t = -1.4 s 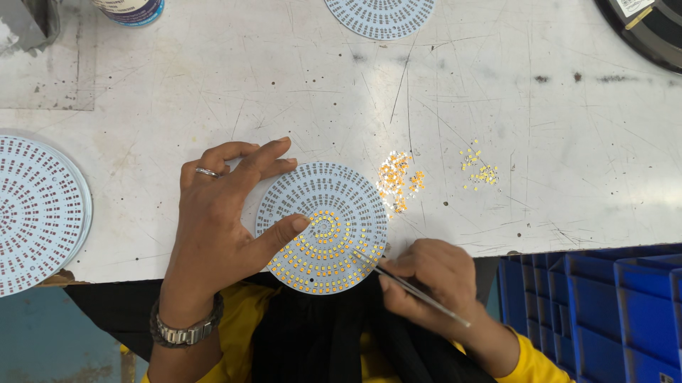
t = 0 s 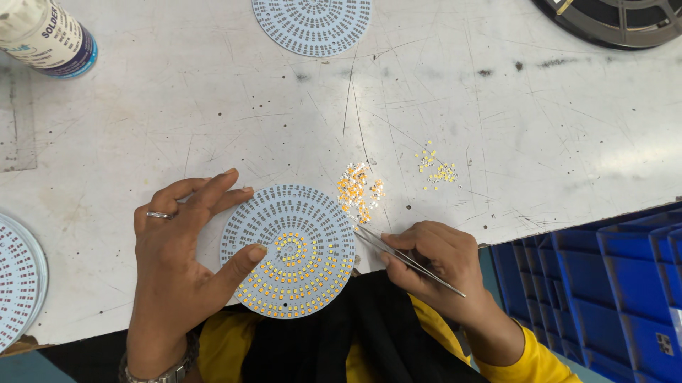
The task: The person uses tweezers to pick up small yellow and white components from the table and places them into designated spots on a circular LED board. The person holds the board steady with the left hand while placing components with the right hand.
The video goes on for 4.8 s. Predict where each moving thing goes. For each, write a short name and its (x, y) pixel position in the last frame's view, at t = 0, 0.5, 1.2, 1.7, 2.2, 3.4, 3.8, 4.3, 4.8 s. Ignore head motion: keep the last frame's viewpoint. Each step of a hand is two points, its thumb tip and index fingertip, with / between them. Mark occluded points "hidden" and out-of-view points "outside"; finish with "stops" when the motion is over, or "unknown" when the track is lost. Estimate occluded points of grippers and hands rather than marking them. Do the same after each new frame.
metal tweezers: (411, 263) (411, 262) (405, 257) (424, 237) (431, 247) (430, 240) (430, 240) (431, 252) (419, 263)
tiny yellow LED chip: hidden hidden hidden hidden hidden hidden hidden (365, 234) (354, 251)
left hand: (271, 245)/(232, 176) (276, 239)/(236, 167) (279, 237)/(241, 166) (273, 244)/(235, 176) (272, 246)/(232, 179) (272, 246)/(235, 178) (273, 245)/(235, 177) stops
right hand: (383, 256)/(393, 244) (383, 260)/(388, 250) (378, 258)/(379, 247) (400, 235)/(401, 224) (404, 246)/(410, 237) (403, 239)/(406, 227) (403, 237)/(405, 226) (401, 251)/(405, 242) (390, 268)/(395, 260)

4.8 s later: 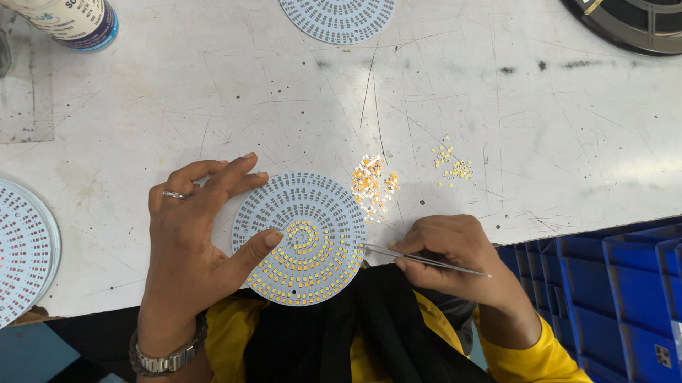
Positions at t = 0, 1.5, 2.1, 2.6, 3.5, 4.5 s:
metal tweezers: (426, 261) (431, 249) (441, 240) (443, 231) (445, 227) (439, 232)
right hand: (397, 263)/(402, 256) (404, 253)/(405, 246) (415, 242)/(415, 233) (417, 233)/(419, 221) (421, 228)/(422, 217) (411, 232)/(414, 225)

